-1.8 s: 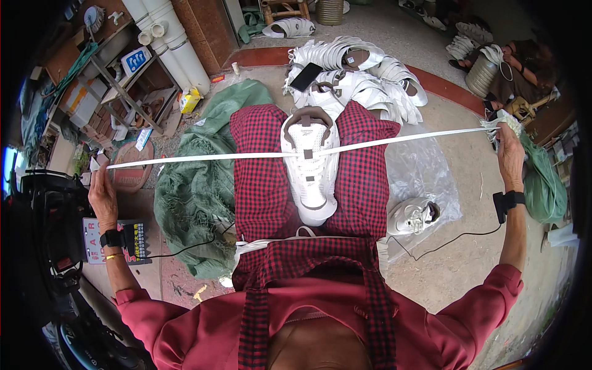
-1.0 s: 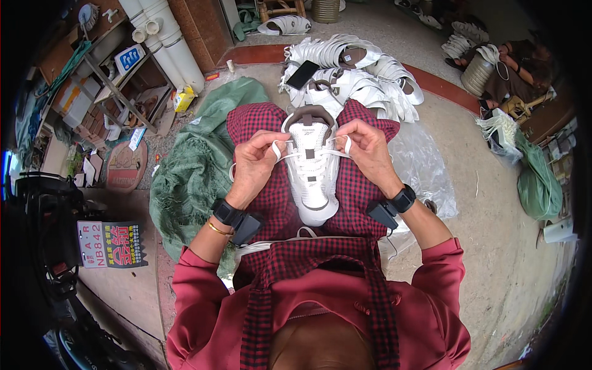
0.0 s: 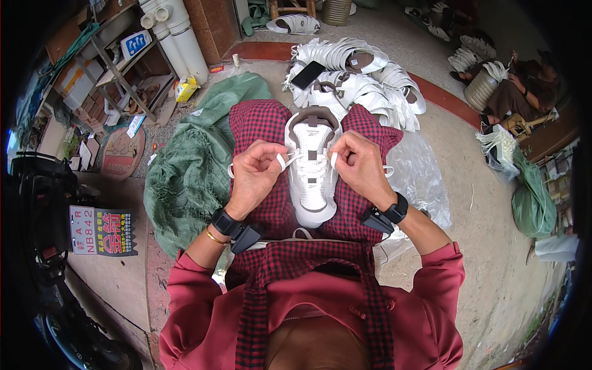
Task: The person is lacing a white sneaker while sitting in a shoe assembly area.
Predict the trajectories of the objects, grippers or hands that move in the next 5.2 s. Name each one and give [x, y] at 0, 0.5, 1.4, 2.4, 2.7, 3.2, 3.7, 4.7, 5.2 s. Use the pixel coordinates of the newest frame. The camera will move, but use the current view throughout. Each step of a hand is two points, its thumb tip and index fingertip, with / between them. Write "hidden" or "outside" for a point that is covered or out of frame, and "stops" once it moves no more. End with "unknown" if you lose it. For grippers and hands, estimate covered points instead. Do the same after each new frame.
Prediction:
flat white shoelace: [312, 159] [315, 159] [314, 161] [315, 158] [321, 158] [318, 160] [312, 144] [315, 148] [315, 149]
left hand: [282, 157]/[285, 150] [294, 154]/[300, 140] [295, 155]/[288, 152] [324, 93]/[330, 104] [337, 124]/[339, 129] [326, 126]/[330, 121] [192, 115]/[198, 117] [283, 147]/[292, 133] [286, 147]/[292, 134]
right hand: [335, 156]/[337, 152] [334, 154]/[331, 139] [329, 157]/[342, 155] [353, 107]/[344, 106] [335, 107]/[328, 101] [315, 131]/[318, 137] [426, 105]/[414, 104] [359, 171]/[351, 165] [366, 147]/[352, 131]

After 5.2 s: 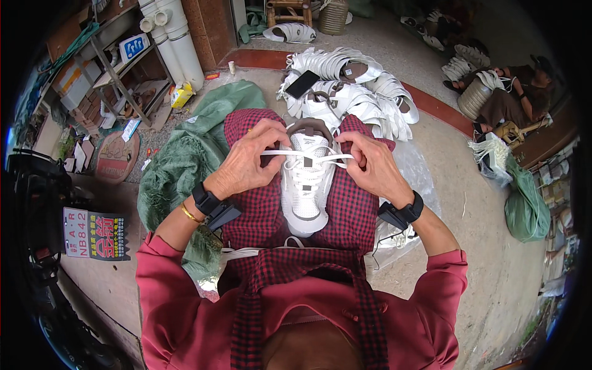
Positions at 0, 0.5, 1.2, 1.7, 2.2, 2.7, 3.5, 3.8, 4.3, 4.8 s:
left hand: [280, 156]/[286, 144] [304, 130]/[300, 125] [281, 170]/[287, 162] [287, 171]/[275, 165] [284, 173]/[276, 166] [275, 153]/[281, 151] [277, 159]/[278, 150] [279, 166]/[288, 156] [287, 171]/[279, 165] [292, 162]/[269, 162]
right hand: [359, 157]/[346, 141] [326, 158]/[321, 152] [313, 150]/[317, 145] [320, 141]/[319, 140] [317, 146]/[315, 143] [308, 139]/[308, 141] [357, 163]/[360, 156] [366, 158]/[368, 154] [354, 165]/[354, 163] [351, 165]/[351, 163]

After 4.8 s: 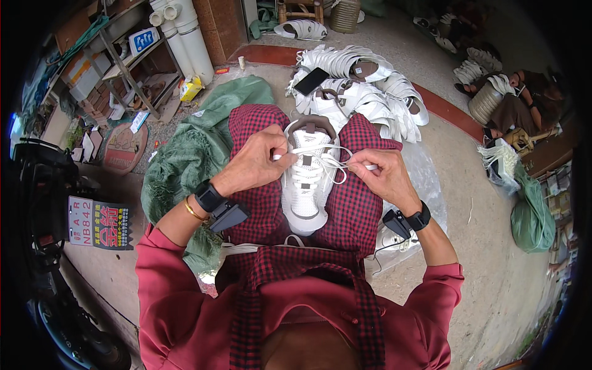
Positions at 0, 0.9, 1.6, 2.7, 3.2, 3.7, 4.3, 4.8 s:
flat white shoelace: [314, 156] [315, 154] [313, 154] [307, 154] [312, 158] [308, 159] [302, 163] [306, 160]
left hand: [293, 160]/[270, 159] [290, 147]/[266, 151] [285, 158]/[276, 154] [213, 137]/[213, 126] [281, 161]/[278, 155] [282, 162]/[279, 163] [285, 153]/[283, 156] [289, 155]/[284, 164]
right hand: [353, 165]/[353, 163] [388, 149]/[388, 146] [390, 143]/[389, 139] [392, 139]/[392, 135] [388, 150]/[388, 145] [361, 156]/[355, 138] [319, 159]/[311, 149] [316, 158]/[317, 159]

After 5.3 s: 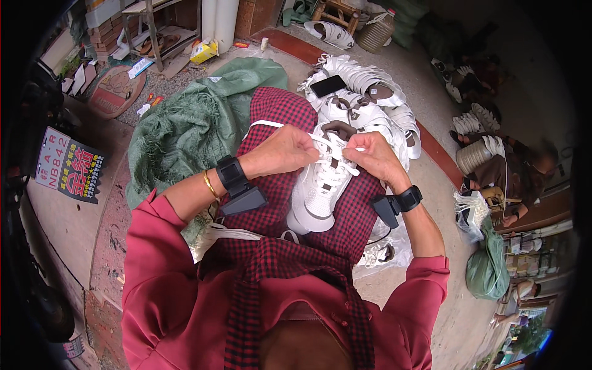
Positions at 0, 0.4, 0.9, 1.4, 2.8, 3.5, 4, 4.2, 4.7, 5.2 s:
flat white shoelace: [331, 159] [327, 160] [326, 158] [326, 158] [318, 155] [326, 167] [320, 154] [323, 152] [319, 157] [321, 163]
left hand: [315, 154]/[307, 161] [302, 150]/[295, 160] [291, 147]/[303, 134] [291, 139]/[296, 133] [257, 97]/[265, 93] [329, 153]/[335, 156] [306, 95]/[312, 95] [279, 92]/[289, 89] [301, 131]/[301, 130] [303, 148]/[301, 145]
right hand: [346, 154]/[347, 157] [337, 161]/[341, 171] [360, 159]/[357, 161] [370, 175]/[371, 165] [360, 164]/[360, 163] [341, 165]/[345, 158] [349, 155]/[343, 158] [344, 168]/[343, 163] [347, 141]/[338, 132] [328, 155]/[321, 135]

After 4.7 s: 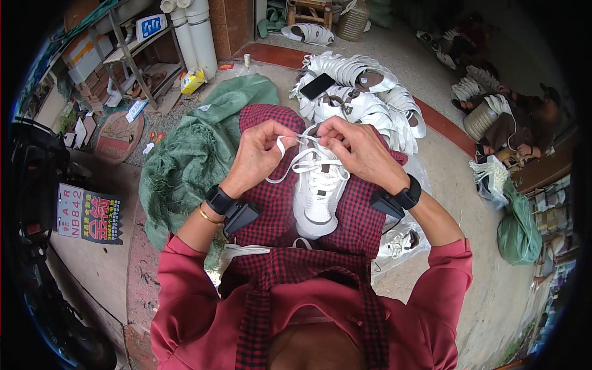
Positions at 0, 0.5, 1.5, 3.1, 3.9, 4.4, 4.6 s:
white sneaker upper with brown collar: [320, 181] [321, 181] [325, 179] [383, 166] [347, 172] hidden hidden
flat white shoelace: [314, 162] [318, 167] [327, 163] [409, 158] [377, 163] hidden hidden
white sneaker upper with brown collar: hidden hidden hidden [321, 184] [217, 147] [312, 160] [309, 175]
left hand: [292, 141]/[292, 140] [298, 156]/[296, 154] [284, 131]/[291, 136] [318, 142]/[313, 139] [210, 103]/[237, 99] [307, 115]/[309, 114] [314, 125]/[304, 124]
right hand: [338, 140]/[328, 133] [324, 157]/[313, 140] [372, 144]/[374, 145] [409, 147]/[391, 140] [381, 142]/[372, 142] [362, 151]/[360, 144] [354, 163]/[359, 142]

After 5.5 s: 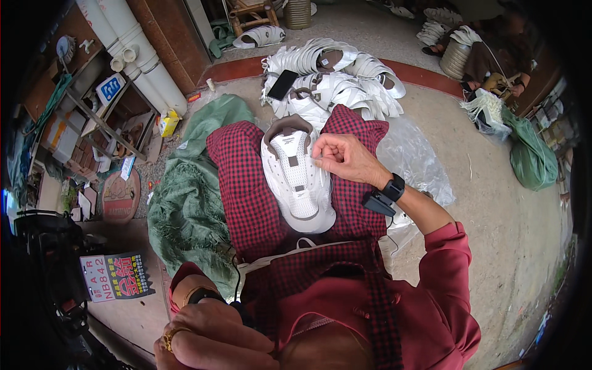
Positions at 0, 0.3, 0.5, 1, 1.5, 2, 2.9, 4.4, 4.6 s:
left hand: outside outside [199, 319]/[194, 329] outside [193, 203]/[233, 151] [236, 173]/[266, 149] outside [417, 268]/[360, 234] [291, 257]/[247, 245]
right hand: [316, 165]/[317, 160] [317, 165]/[318, 161] [317, 163]/[317, 159] [318, 165]/[320, 162] [321, 165]/[322, 162] [324, 162]/[327, 160] [442, 253]/[433, 277] [501, 296]/[495, 286] [467, 353]/[455, 330]

